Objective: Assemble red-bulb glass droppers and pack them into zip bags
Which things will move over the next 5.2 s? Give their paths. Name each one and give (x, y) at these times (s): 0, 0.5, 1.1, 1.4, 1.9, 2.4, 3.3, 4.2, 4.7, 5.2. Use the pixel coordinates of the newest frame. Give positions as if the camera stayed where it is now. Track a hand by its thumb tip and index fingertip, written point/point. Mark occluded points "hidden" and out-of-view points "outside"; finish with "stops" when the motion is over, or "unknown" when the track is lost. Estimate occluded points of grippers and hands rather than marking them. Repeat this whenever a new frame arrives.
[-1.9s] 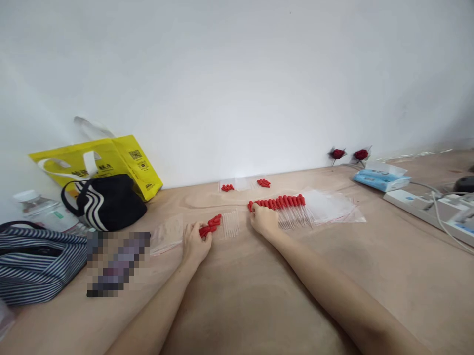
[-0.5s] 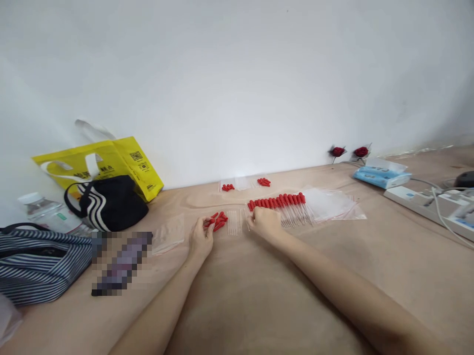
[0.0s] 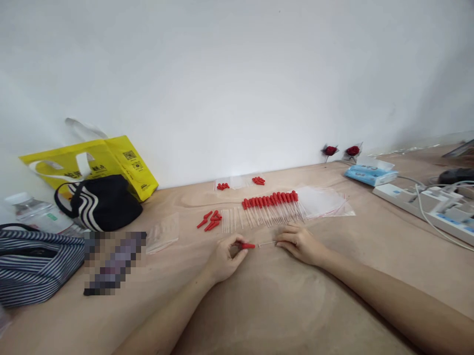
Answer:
red rubber bulb: (247, 246) (249, 248) (246, 242) (242, 242) (246, 254) (247, 255) (249, 202) (249, 202) hidden hidden
glass dropper tube: (270, 243) (265, 245) (261, 242) (256, 246) (260, 252) (261, 252) (254, 215) hidden hidden hidden
red rubber bulb: (212, 226) (212, 226) (212, 226) (212, 226) (212, 226) (212, 226) (211, 227) (212, 225) (243, 239) (245, 245)
glass dropper tube: hidden hidden hidden hidden hidden hidden hidden (235, 222) (269, 230) (271, 237)
left hand: (245, 251)/(247, 246) (254, 248)/(258, 248) (249, 244)/(254, 243) (248, 241)/(250, 245) (252, 253)/(254, 258) (254, 254)/(255, 259) (214, 228)/(211, 225) (214, 226)/(215, 224) (239, 240)/(244, 239) (243, 249)/(244, 247)
right hand: (278, 245)/(276, 246) (271, 243)/(268, 246) (268, 247)/(267, 249) (263, 254)/(264, 261) (269, 251)/(263, 253) (264, 252)/(261, 256) (254, 210)/(253, 207) (241, 216)/(241, 219) (283, 232)/(278, 238) (280, 240)/(272, 239)

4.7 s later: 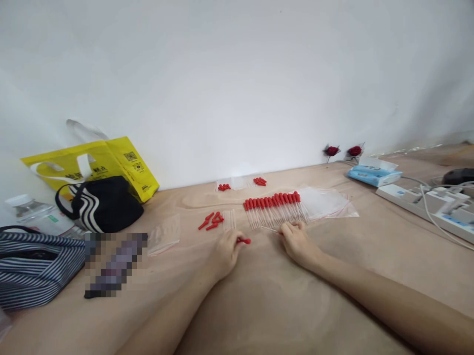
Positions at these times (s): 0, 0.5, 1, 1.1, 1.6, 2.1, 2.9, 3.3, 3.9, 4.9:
red rubber bulb: (245, 241) (247, 247) (248, 243) (249, 243) (249, 243) (247, 250) (249, 248) (262, 203) (257, 199) (257, 199)
glass dropper tube: (271, 231) (273, 239) (265, 244) (264, 244) (264, 243) (261, 251) (258, 248) (267, 215) hidden hidden
red rubber bulb: (212, 227) (212, 227) (212, 227) (212, 227) (212, 227) (212, 227) (212, 227) (212, 227) (212, 227) (240, 248)
left hand: (241, 242)/(246, 240) (245, 250)/(247, 248) (250, 246)/(254, 246) (251, 247)/(253, 245) (251, 246)/(254, 244) (253, 249)/(255, 254) (254, 250)/(255, 254) (217, 227)/(215, 221) (212, 229)/(212, 226) (246, 248)/(246, 254)
right hand: (285, 233)/(281, 239) (283, 241)/(275, 241) (275, 245)/(273, 248) (274, 246)/(272, 248) (273, 248)/(270, 250) (271, 253)/(266, 255) (263, 253)/(261, 254) (265, 212)/(264, 207) (252, 211)/(252, 214) (277, 231)/(271, 232)

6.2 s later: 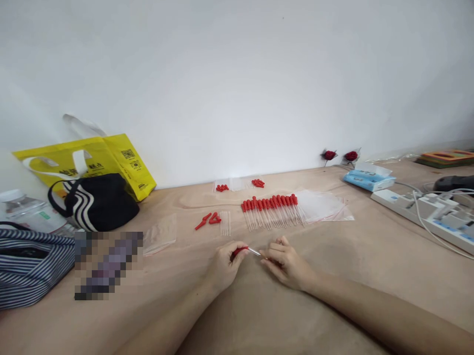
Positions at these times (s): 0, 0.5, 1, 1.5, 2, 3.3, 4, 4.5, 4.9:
red rubber bulb: (238, 251) (245, 264) (245, 258) (270, 198) (269, 199) (269, 199) (269, 199) hidden hidden
glass dropper tube: (254, 251) (258, 261) (255, 256) (275, 211) hidden hidden hidden hidden hidden
red rubber bulb: (215, 221) (215, 221) (215, 221) (215, 221) (206, 221) (240, 247) (242, 244) (247, 259) (247, 261)
glass dropper tube: hidden hidden hidden hidden hidden (266, 238) (256, 246) (260, 257) (260, 259)
left hand: (246, 250)/(249, 253) (251, 263)/(253, 268) (251, 259)/(253, 263) (212, 228)/(208, 222) (208, 224)/(209, 217) (240, 249)/(246, 245) (247, 245)/(251, 245) (254, 260)/(256, 265) (254, 261)/(256, 266)
right hand: (264, 261)/(259, 262) (266, 258)/(262, 261) (260, 258)/(258, 262) (274, 207)/(273, 205) (245, 218)/(248, 222) (280, 241)/(271, 241) (265, 255)/(264, 258) (270, 256)/(265, 260) (266, 258)/(264, 263)

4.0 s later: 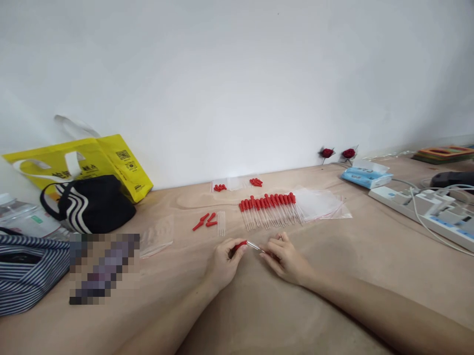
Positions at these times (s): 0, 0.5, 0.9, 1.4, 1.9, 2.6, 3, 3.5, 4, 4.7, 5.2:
red rubber bulb: (240, 245) (245, 260) (245, 262) (247, 253) (266, 201) (264, 198) (264, 198) (264, 198) hidden hidden hidden
glass dropper tube: (254, 247) (258, 257) (258, 259) (255, 255) (271, 213) hidden hidden hidden hidden hidden hidden
red rubber bulb: (212, 224) (212, 224) (212, 224) (212, 224) (212, 224) (211, 224) (211, 224) (210, 223) (244, 245) (240, 246) (243, 253)
glass dropper tube: hidden hidden hidden hidden hidden (225, 223) (223, 222) (227, 223) (266, 232) (254, 248) (255, 252)
left hand: (245, 246)/(249, 245) (252, 260)/(254, 265) (252, 262)/(255, 267) (247, 254)/(253, 255) (210, 226)/(209, 220) (208, 226)/(210, 224) (207, 227)/(211, 225) (209, 226)/(213, 222) (246, 248)/(249, 242) (246, 245)/(248, 250) (249, 253)/(249, 258)
right hand: (264, 255)/(262, 258) (268, 256)/(263, 260) (264, 258)/(262, 263) (262, 260)/(258, 259) (270, 209)/(270, 206) (228, 221)/(233, 225) (224, 220)/(228, 221) (233, 225)/(232, 230) (275, 238)/(267, 235) (264, 255)/(255, 252) (263, 251)/(258, 255)

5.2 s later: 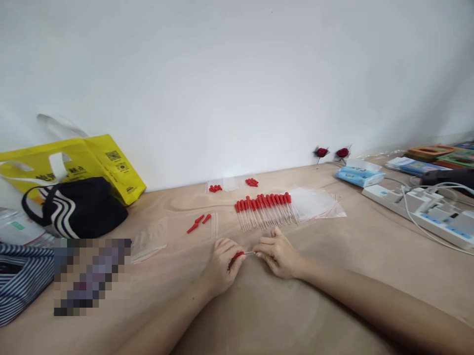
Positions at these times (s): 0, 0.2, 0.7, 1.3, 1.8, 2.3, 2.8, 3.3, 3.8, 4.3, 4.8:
red rubber bulb: (238, 255) (237, 256) (237, 250) (237, 257) (237, 258) (257, 206) (254, 205) hidden hidden hidden hidden
glass dropper tube: (251, 253) (251, 254) (250, 250) (251, 255) (251, 256) (262, 220) (258, 217) hidden hidden hidden hidden
red rubber bulb: (199, 219) (199, 219) (199, 219) (199, 219) (199, 219) (199, 219) (199, 219) (200, 220) (202, 220) (237, 242) (235, 248)
glass dropper tube: hidden hidden hidden hidden hidden hidden hidden (215, 227) (231, 227) (266, 232) (256, 243)
left hand: (244, 255)/(245, 260) (244, 256)/(245, 263) (242, 252)/(242, 253) (242, 257)/(239, 262) (242, 259)/(240, 265) (219, 232)/(215, 223) (212, 231)/(208, 225) (206, 221)/(204, 219) (207, 221)/(209, 216) (238, 246)/(240, 244) (239, 246)/(243, 248)
right hand: (259, 252)/(254, 257) (256, 253)/(252, 258) (256, 251)/(256, 253) (257, 255)/(258, 257) (257, 256)/(256, 257) (259, 221)/(258, 225) (254, 209)/(256, 208) (218, 221)/(224, 223) (234, 223)/(236, 223) (278, 235)/(266, 231) (268, 245)/(265, 246)

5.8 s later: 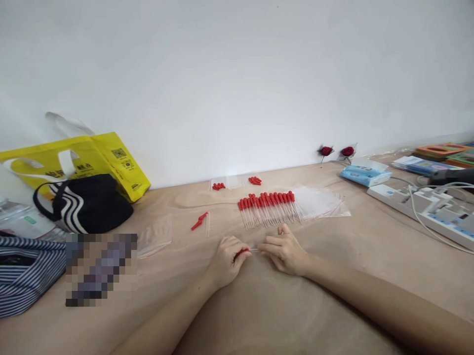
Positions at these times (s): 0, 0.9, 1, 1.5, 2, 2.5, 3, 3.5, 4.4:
red rubber bulb: (243, 251) (229, 221) (229, 214) (239, 205) stops
glass dropper tube: (255, 249) (241, 237) (235, 234) (243, 219) stops
red rubber bulb: (196, 225) (196, 225) (196, 225) (196, 225) (197, 224) (254, 250) (257, 248) (261, 242) (264, 248)
glass dropper tube: (209, 223) (209, 223) (209, 223) (209, 223) (209, 223) (209, 223) (213, 225) (217, 227) (255, 250)
left hand: (250, 251)/(250, 257) (237, 223)/(226, 219) (236, 216)/(226, 211) (236, 206)/(229, 203) (193, 227)/(193, 226) (250, 252)/(252, 253) unknown
right hand: (264, 249)/(259, 252) (252, 253)/(247, 242) (256, 249)/(252, 243) (261, 246)/(258, 245) (261, 247)/(258, 248) (255, 254)/(249, 247) (258, 252)/(253, 249) (264, 245)/(257, 244) (259, 252)/(256, 252)

